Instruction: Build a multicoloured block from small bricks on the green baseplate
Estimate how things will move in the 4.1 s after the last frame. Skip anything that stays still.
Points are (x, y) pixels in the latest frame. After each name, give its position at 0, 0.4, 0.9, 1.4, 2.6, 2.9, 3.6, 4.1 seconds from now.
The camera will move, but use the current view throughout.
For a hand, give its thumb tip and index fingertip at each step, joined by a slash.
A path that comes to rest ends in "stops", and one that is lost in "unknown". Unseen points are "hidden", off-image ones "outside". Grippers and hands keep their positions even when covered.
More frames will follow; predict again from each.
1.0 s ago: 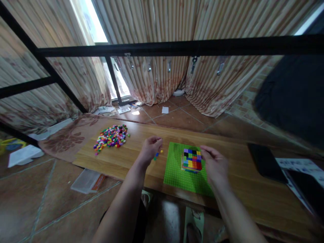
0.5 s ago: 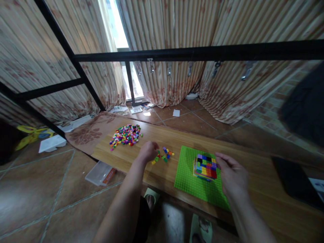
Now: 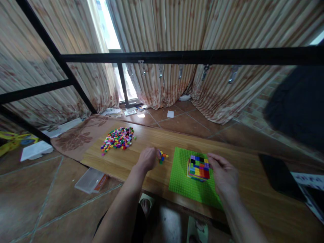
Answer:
left hand: (155, 160)/(159, 159) (182, 155)/(181, 153) (196, 162)/(194, 158) (195, 164)/(194, 161) (194, 161)/(191, 160) (165, 145)/(165, 143) (149, 156)/(152, 154) (151, 152)/(153, 153)
right hand: (208, 157)/(207, 155) (201, 162)/(199, 155) (198, 166)/(194, 161) (196, 167)/(194, 162) (205, 163)/(202, 161) (178, 170)/(174, 170) (162, 165)/(158, 162) (162, 165)/(157, 162)

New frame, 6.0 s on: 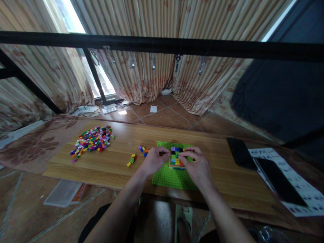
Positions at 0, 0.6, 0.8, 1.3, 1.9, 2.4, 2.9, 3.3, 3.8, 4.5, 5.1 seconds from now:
dark green brick: (165, 153) (168, 154) (170, 155) (173, 156) (174, 157) (175, 158) hidden hidden hidden (173, 158) (173, 158)
left hand: (170, 155)/(172, 158) (171, 155)/(171, 159) (169, 155)/(170, 157) (174, 156)/(174, 150) (169, 151)/(170, 152) (174, 156)/(173, 153) (177, 156)/(172, 149) (177, 156)/(172, 148) (177, 157)/(171, 149) (157, 142)/(155, 140) (128, 157)/(133, 154)
right hand: (181, 155)/(178, 156) (178, 155)/(181, 152) (178, 154)/(181, 152) (181, 156)/(179, 150) (182, 159)/(180, 157) (178, 159)/(177, 157) (184, 156)/(183, 154) (183, 157)/(181, 158) (183, 157)/(180, 158) (194, 150)/(192, 152) (150, 169)/(146, 170)

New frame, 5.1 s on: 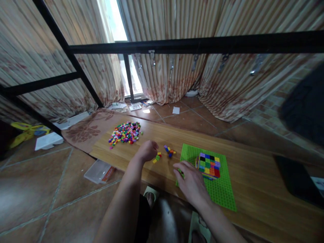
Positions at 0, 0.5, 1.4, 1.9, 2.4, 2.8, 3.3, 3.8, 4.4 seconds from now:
blue brick: (168, 150) (168, 150) (168, 150) (168, 150) (168, 150) (168, 150) (168, 150) (173, 154) (175, 153)
left hand: (155, 152)/(158, 151) (155, 158)/(157, 157) (160, 156)/(165, 156) (161, 155)/(164, 156) (160, 152)/(163, 154) (158, 149)/(160, 148) (159, 149)/(161, 148) (160, 150)/(166, 148) (166, 150)/(167, 149)
right hand: (176, 170)/(172, 169) (164, 163)/(159, 160) (169, 160)/(166, 160) (179, 154)/(176, 151) (176, 154)/(173, 154) (174, 158)/(172, 160) (174, 156)/(168, 155) (175, 156)/(171, 154) (175, 153)/(174, 150)

